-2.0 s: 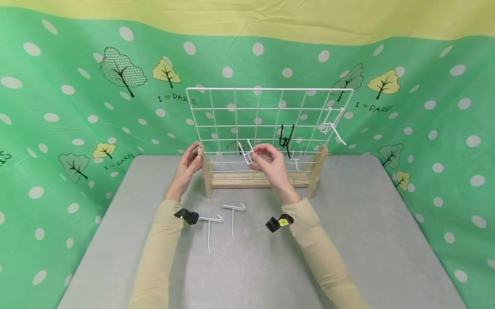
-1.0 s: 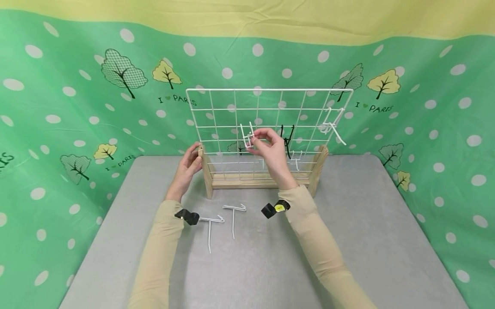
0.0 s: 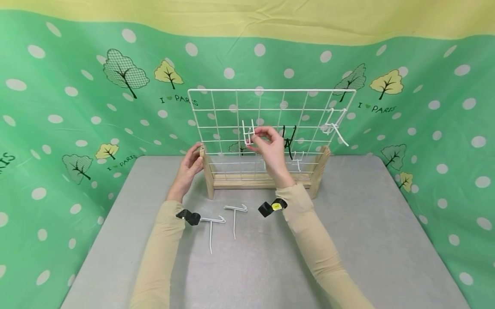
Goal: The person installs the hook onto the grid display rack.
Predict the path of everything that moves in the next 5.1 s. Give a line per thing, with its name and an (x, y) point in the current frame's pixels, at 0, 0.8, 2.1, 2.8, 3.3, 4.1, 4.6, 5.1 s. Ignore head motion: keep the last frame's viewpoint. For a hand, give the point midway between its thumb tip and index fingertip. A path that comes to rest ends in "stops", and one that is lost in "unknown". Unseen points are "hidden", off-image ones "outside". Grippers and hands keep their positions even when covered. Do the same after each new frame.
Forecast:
right hand: (250, 134) (250, 136) (242, 169) (242, 184) (237, 195) (235, 210) (234, 216) (235, 219)

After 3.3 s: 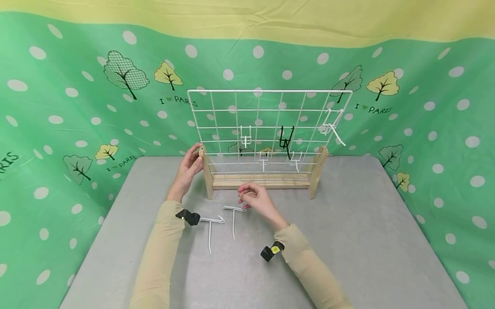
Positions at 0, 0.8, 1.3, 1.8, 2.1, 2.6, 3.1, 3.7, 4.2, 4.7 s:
long white wire hook: (234, 213) (234, 213) (234, 213) (234, 213) (235, 210) (234, 207) (237, 202) (241, 195) (241, 192) (241, 189)
right hand: (236, 195) (234, 209) (233, 216) (234, 219) (235, 214) (233, 213) (238, 208) (241, 203) (242, 199) (241, 196)

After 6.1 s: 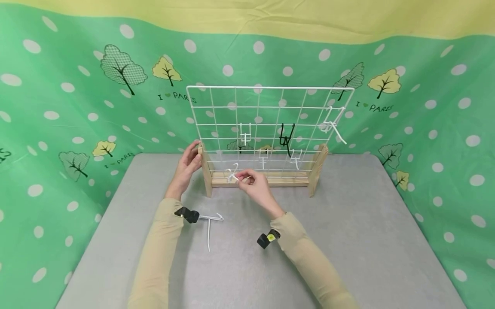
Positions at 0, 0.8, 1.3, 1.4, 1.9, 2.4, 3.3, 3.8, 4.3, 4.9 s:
long white wire hook: (234, 174) (233, 164) (233, 159) (232, 158) (231, 158) (229, 157) (229, 159) stops
right hand: (234, 181) (235, 168) (234, 163) (234, 162) (232, 161) (229, 161) (227, 163) (228, 164) (226, 167) (225, 169)

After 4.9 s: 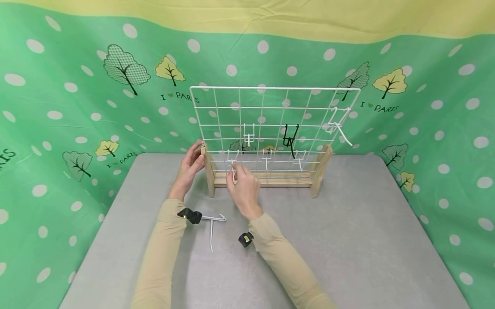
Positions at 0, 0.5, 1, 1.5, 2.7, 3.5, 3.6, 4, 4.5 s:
right hand: (228, 169) (227, 173) (232, 179) (233, 187) (222, 211) (211, 224) (210, 225) (211, 221) (213, 222)

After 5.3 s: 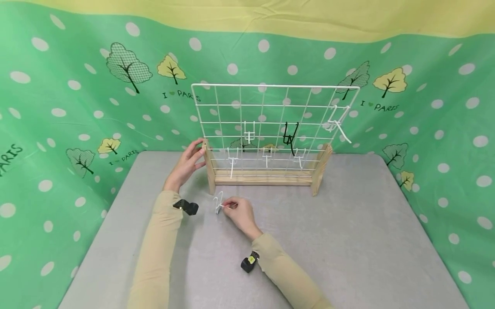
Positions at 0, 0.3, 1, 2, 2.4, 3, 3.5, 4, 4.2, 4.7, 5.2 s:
long white wire hook: (220, 204) (225, 200) (228, 197) (228, 194) (226, 191) (224, 190) (224, 178) (228, 163) (228, 158) (226, 150) (222, 141)
right hand: (220, 209) (224, 206) (228, 202) (228, 200) (227, 197) (224, 196) (225, 184) (230, 169) (230, 165) (229, 156) (225, 147)

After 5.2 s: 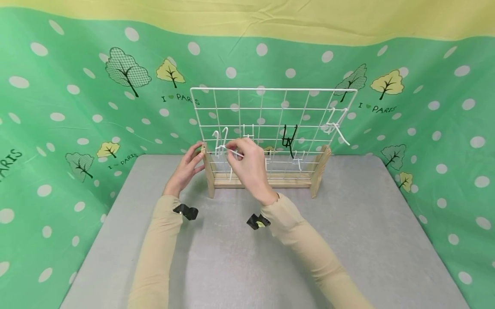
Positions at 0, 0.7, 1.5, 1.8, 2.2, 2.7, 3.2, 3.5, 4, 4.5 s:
long white wire hook: (221, 144) (213, 136) (208, 121) (207, 117) (205, 116) (207, 115) (206, 120) (204, 123) stops
right hand: (224, 149) (216, 139) (211, 124) (209, 120) (206, 116) (207, 113) (201, 120) (198, 128) (198, 143) (209, 160)

